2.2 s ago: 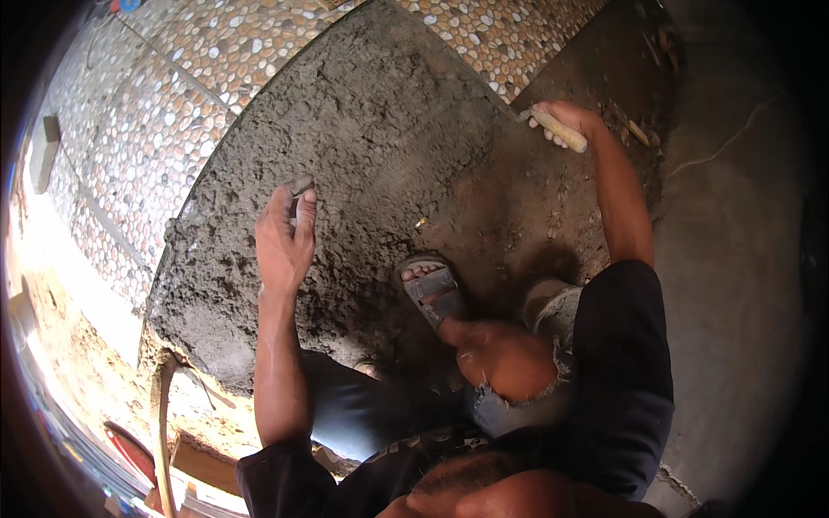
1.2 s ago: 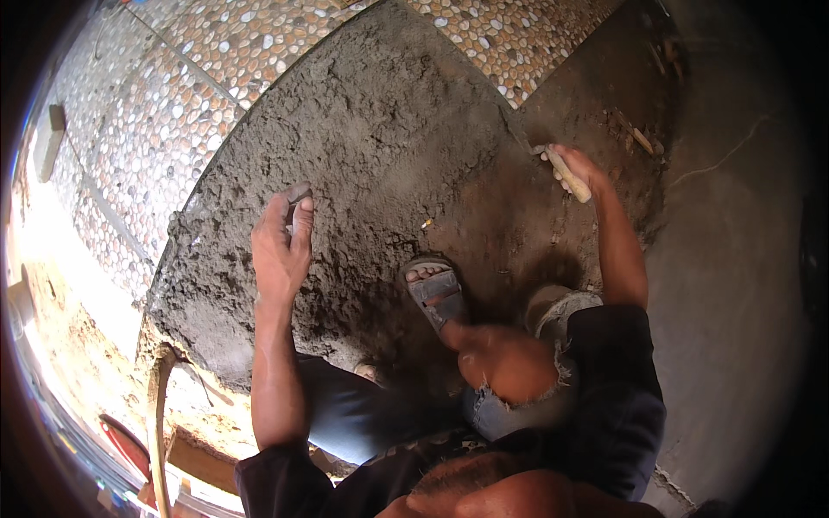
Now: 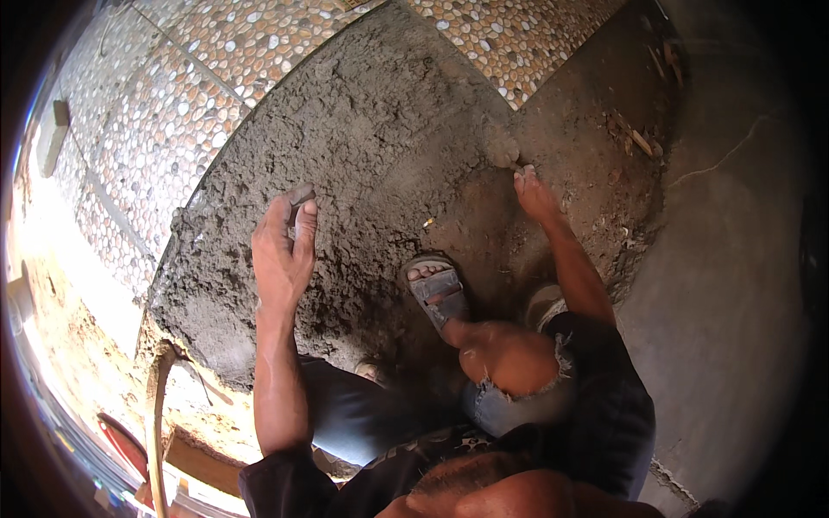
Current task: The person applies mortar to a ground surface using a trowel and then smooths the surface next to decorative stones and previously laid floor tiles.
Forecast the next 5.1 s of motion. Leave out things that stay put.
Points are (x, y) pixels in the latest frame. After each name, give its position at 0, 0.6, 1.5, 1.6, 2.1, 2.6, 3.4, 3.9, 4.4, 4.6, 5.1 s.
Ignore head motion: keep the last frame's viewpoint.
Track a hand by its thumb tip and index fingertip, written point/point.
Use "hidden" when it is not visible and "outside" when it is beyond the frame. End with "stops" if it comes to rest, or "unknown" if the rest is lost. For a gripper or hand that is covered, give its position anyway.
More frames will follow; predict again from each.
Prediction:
wooden-handled mortar trowel: (516, 166) (518, 163) (488, 114) (487, 125) (472, 82) (477, 134) (437, 75) (424, 54) (423, 55) (434, 54) (422, 166)
left hand: (311, 202)/(306, 189) (311, 209)/(308, 195) (337, 197)/(330, 185) (333, 199)/(328, 188) (330, 197)/(325, 186) (320, 202)/(313, 188) (285, 209)/(281, 199) (261, 216)/(257, 208) (313, 234)/(305, 214) (333, 285)/(323, 247) (336, 317)/(325, 271)
right hand: (518, 174)/(526, 172) (517, 161)/(516, 169) (490, 111)/(490, 123) (490, 121)/(488, 132) (474, 89)/(486, 84) (479, 140)/(486, 140) (444, 80)/(454, 69) (422, 48)/(436, 48) (416, 45)/(429, 56) (427, 42)/(439, 60) (432, 177)/(444, 164)

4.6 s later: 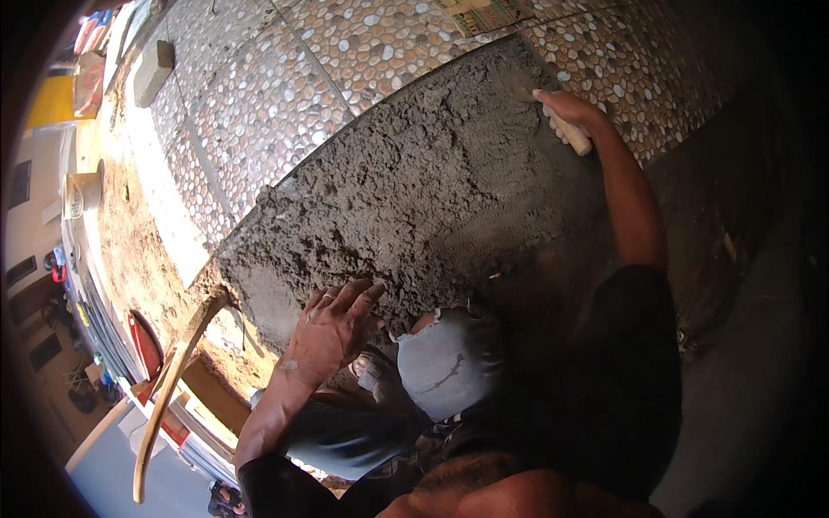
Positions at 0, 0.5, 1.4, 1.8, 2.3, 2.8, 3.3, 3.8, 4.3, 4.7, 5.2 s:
wooden-handled mortar trowel: (540, 104) (501, 220) (533, 99) (503, 175) (514, 103) (471, 112) (509, 108) (482, 127) (369, 199) (424, 224) (571, 193)
left hand: (377, 320)/(378, 285) (370, 348)/(373, 307) (391, 311)/(383, 272) (387, 324)/(385, 281) (373, 332)/(369, 291) (375, 341)/(369, 295) (378, 344)/(375, 302) (390, 348)/(388, 305) (390, 350)/(389, 306) (387, 357)/(385, 312) (397, 364)/(398, 317)
right hand: (534, 90)/(544, 110) (507, 234)/(523, 223) (532, 98)/(543, 97) (503, 182)/(518, 178) (516, 110)/(531, 99) (467, 107)/(477, 127) (497, 115)/(517, 105) (476, 155)/(494, 131) (389, 200)/(382, 190) (448, 245)/(450, 227) (567, 208)/(583, 188)

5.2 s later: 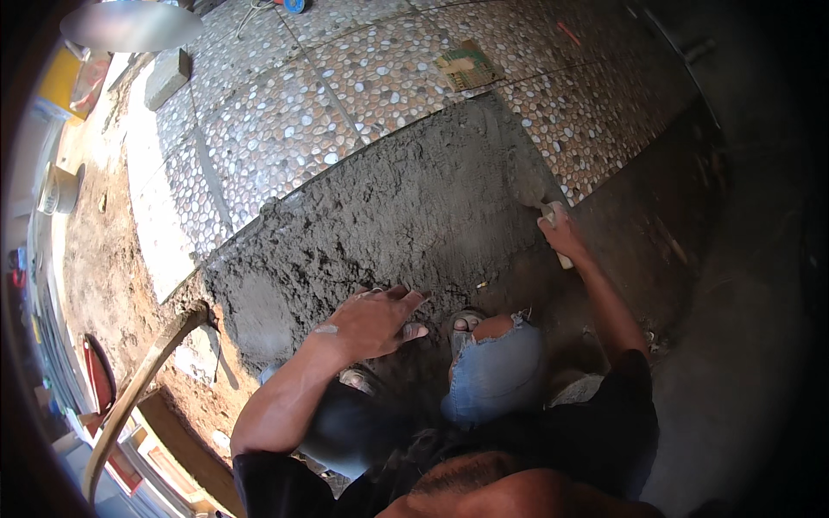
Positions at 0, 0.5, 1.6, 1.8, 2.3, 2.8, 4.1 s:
wooden-handled mortar trowel: (544, 210) (482, 119) (505, 136) (516, 125) (479, 157) (459, 156) (471, 152)
left hand: (426, 331)/(421, 292) (405, 314)/(396, 279) (402, 315)/(395, 281) (402, 314)/(395, 280) (412, 317)/(405, 281) stops
right hand: (542, 220)/(552, 207) (490, 127)/(491, 125) (515, 139)/(522, 138) (522, 131)/(530, 133) (475, 151)/(483, 156) (456, 150)/(463, 155) (475, 161)/(482, 152)

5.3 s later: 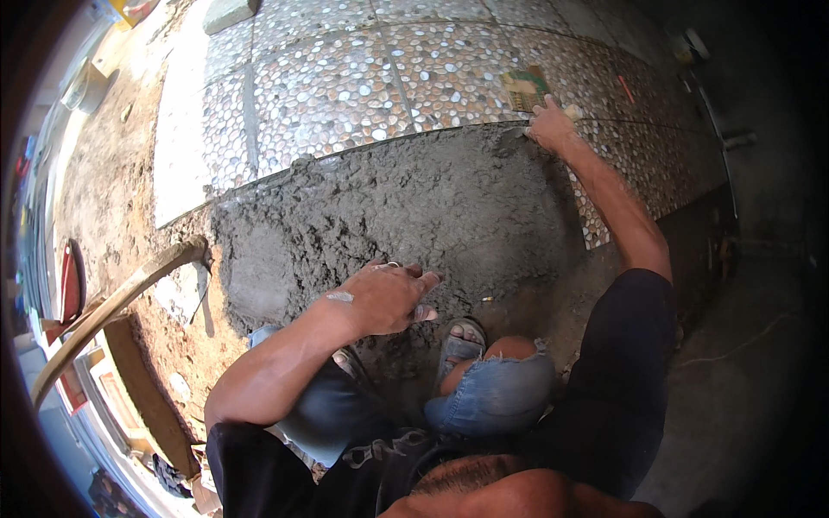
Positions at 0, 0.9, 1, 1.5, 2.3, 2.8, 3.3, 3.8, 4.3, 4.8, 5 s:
wooden-handled mortar trowel: (528, 132) (509, 241) (506, 239) (470, 277) (493, 226) (474, 202) (478, 202) (483, 190) (465, 175) (458, 167) (486, 170)
left hand: (435, 317)/(432, 277) (432, 283)/(426, 249) (431, 282)/(423, 248) (392, 236)/(367, 225) (406, 239)/(383, 215) (403, 240)/(380, 215) (412, 248)/(391, 220) (414, 253)/(394, 222) (423, 258)/(405, 226) stops
right hand: (538, 134)/(541, 136) (508, 256)/(515, 249) (507, 254)/(514, 245) (484, 295)/(490, 279) (496, 241)/(505, 227) (485, 217)/(491, 199) (486, 213)/(494, 199) (487, 181)/(483, 196) (468, 167)/(462, 184) (463, 170)/(476, 173) (487, 168)/(496, 174)

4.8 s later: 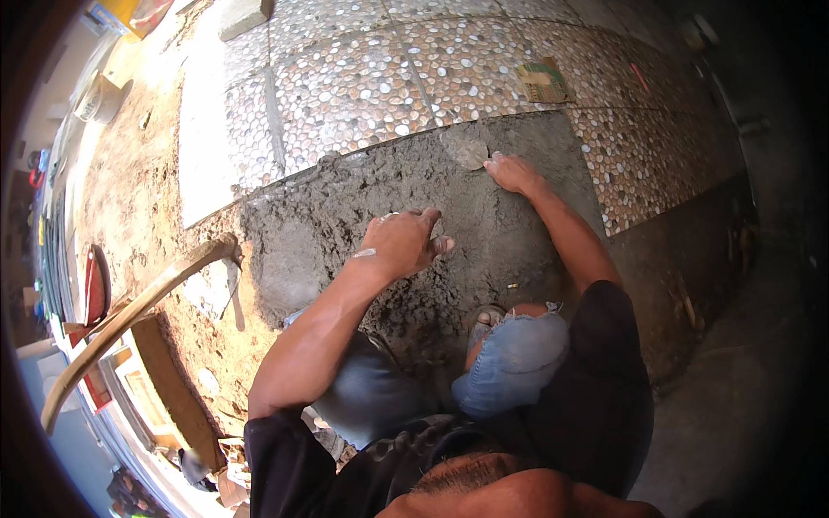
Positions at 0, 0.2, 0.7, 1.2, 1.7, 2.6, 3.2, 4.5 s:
wooden-handled mortar trowel: (483, 159) (509, 162) (496, 144) (543, 167) (517, 142) (513, 175) (492, 201) (506, 189)
right hand: (488, 162)/(500, 165) (511, 160)/(519, 166) (499, 141)/(508, 144) (544, 157)/(549, 165) (519, 139)/(530, 142) (516, 161)/(510, 176) (489, 192)/(496, 210) (511, 184)/(505, 200)

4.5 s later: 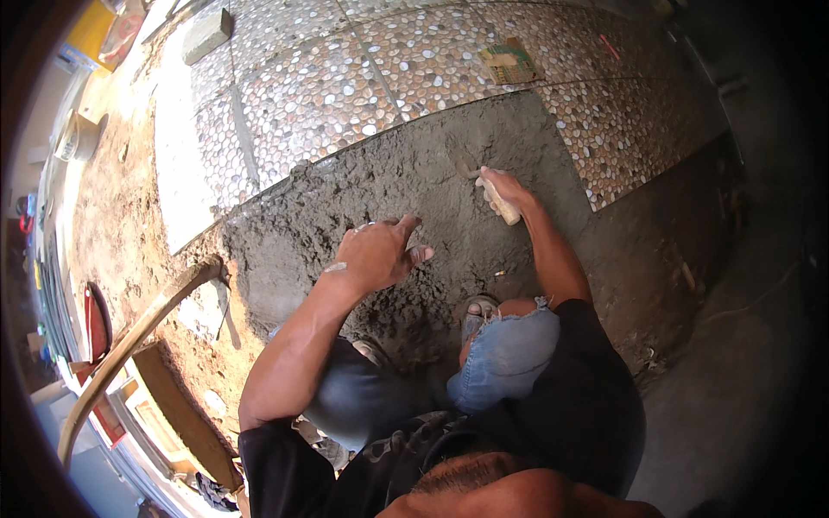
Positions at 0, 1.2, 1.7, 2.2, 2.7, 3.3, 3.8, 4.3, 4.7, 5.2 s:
wooden-handled mortar trowel: (479, 176) (521, 233) (500, 261) (519, 262) (565, 242) (535, 258) (550, 256) (544, 219) (555, 180) (564, 213)
right hand: (483, 170)/(480, 187) (521, 240)/(529, 240) (504, 273)/(516, 272) (521, 270)/(528, 269) (563, 240)/(570, 246) (537, 270)/(547, 266) (554, 247)/(545, 261) (546, 228)/(556, 222) (556, 181)/(562, 188) (566, 216)/(576, 215)

